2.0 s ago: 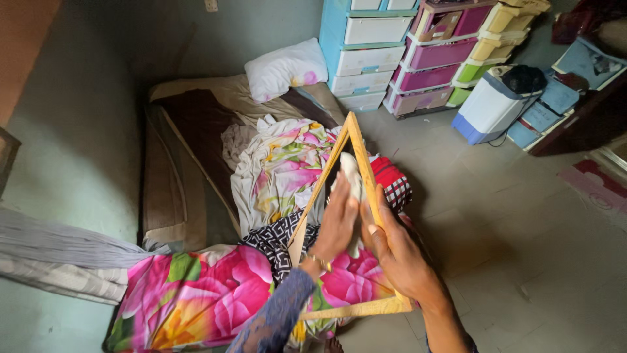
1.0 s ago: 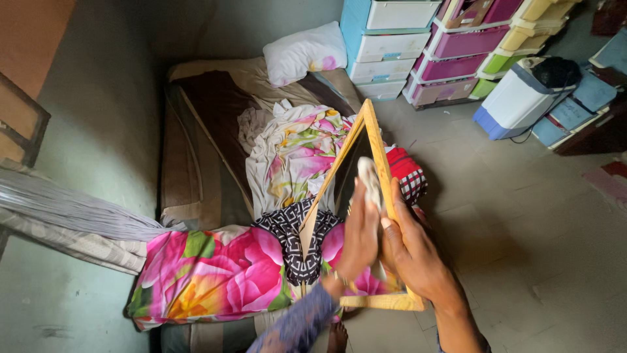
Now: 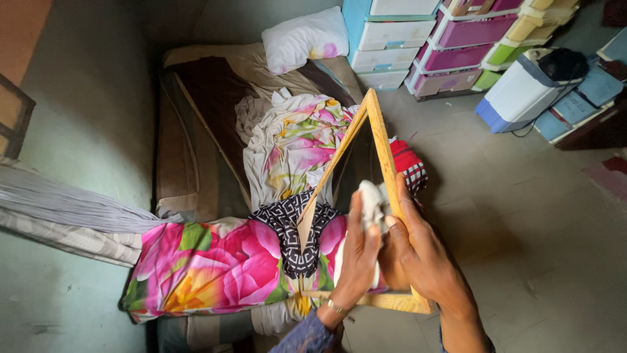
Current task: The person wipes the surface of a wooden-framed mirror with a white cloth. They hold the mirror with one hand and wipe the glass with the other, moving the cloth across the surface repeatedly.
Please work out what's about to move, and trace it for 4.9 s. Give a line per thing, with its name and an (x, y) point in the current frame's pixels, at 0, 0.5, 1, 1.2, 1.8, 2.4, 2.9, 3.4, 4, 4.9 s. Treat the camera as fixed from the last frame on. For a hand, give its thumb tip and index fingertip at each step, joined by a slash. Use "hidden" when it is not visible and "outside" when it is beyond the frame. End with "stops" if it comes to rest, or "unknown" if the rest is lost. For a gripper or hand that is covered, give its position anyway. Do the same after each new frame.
wooden-framed mirror: (361, 218) (361, 208) (359, 203) (357, 204) (360, 206) (365, 210) (361, 207) (357, 206) (366, 200) (365, 203)
white cloth: (368, 204) (330, 186) (324, 275) (334, 261) (349, 206) (366, 263) (262, 328) (350, 237) (325, 238) (332, 181)
left hand: (373, 228)/(359, 196) (332, 190)/(324, 180) (329, 272)/(328, 274) (339, 269)/(336, 265) (379, 211)/(372, 183) (378, 305)/(389, 284) (249, 299)/(241, 303) (363, 256)/(352, 228) (330, 242)/(335, 244) (344, 181)/(333, 167)
right hand: (392, 219)/(401, 175) (392, 213)/(404, 173) (390, 210)/(399, 169) (388, 208)/(396, 166) (394, 207)/(401, 170) (402, 214)/(412, 174) (393, 209)/(401, 171) (389, 208)/(396, 171) (403, 200)/(413, 164) (410, 210)/(422, 175)

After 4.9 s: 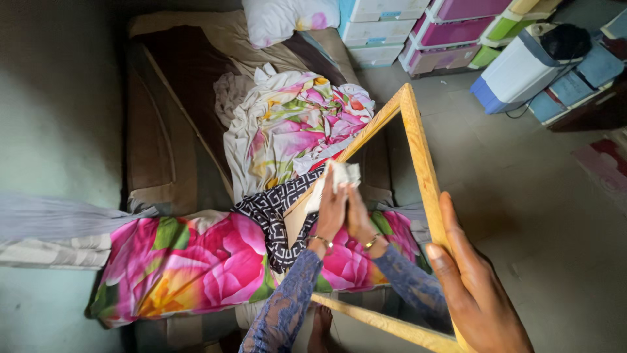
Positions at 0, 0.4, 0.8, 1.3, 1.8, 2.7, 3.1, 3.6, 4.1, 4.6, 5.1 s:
wooden-framed mirror: (374, 231) (381, 217) (378, 223) (369, 232) (375, 242) (369, 250) (373, 248) (374, 252) (372, 250) (378, 243) (374, 240)
white cloth: (329, 182) (317, 207) (310, 271) (328, 266) (329, 176) (397, 262) (291, 332) outside (359, 288) (309, 260) (375, 280)
left hand: (344, 184)/(330, 166) (324, 204)/(316, 198) (322, 274)/(321, 263) (339, 275)/(329, 262) (331, 167)/(338, 164) (396, 273)/(400, 250) (293, 329)/(294, 313) (205, 342)/(193, 341) (364, 288)/(359, 263) (308, 234)/(294, 232) (399, 323)/(392, 320)
right hand: (435, 248)/(448, 199) (444, 238)/(457, 193) (438, 245)/(450, 197) (415, 240)/(427, 189) (415, 252)/(430, 198) (421, 242)/(427, 192) (419, 234)/(428, 188) (428, 240)/(435, 192) (419, 242)/(431, 191) (427, 237)/(438, 185) (417, 240)/(427, 191)

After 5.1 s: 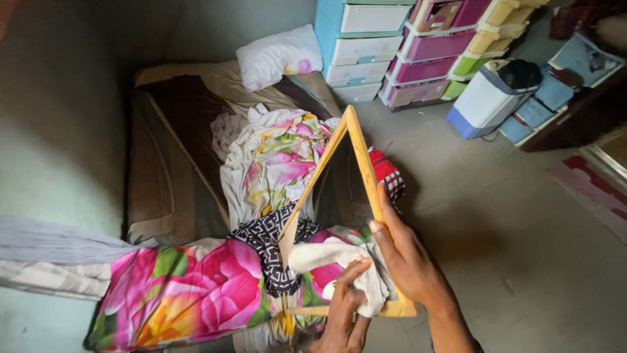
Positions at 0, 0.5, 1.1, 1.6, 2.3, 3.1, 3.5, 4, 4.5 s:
white cloth: (351, 268) (314, 191) (328, 145) (284, 262) (303, 196) (348, 270) (330, 324) (168, 328) (331, 290)
left hand: (374, 304)/(367, 299) (331, 193)/(321, 180) (338, 183)/(332, 162) (291, 229)/(290, 223) (293, 187)/(288, 176) (367, 287)/(372, 260) (327, 348)/(327, 320) (217, 336)/(211, 326) (318, 262)/(329, 244)
right hand: (375, 223)/(382, 186) (374, 227)/(379, 188) (361, 233)/(369, 193) (380, 226)/(386, 187) (376, 228)/(384, 187) (384, 222)/(390, 183) (381, 222)/(387, 184) stops

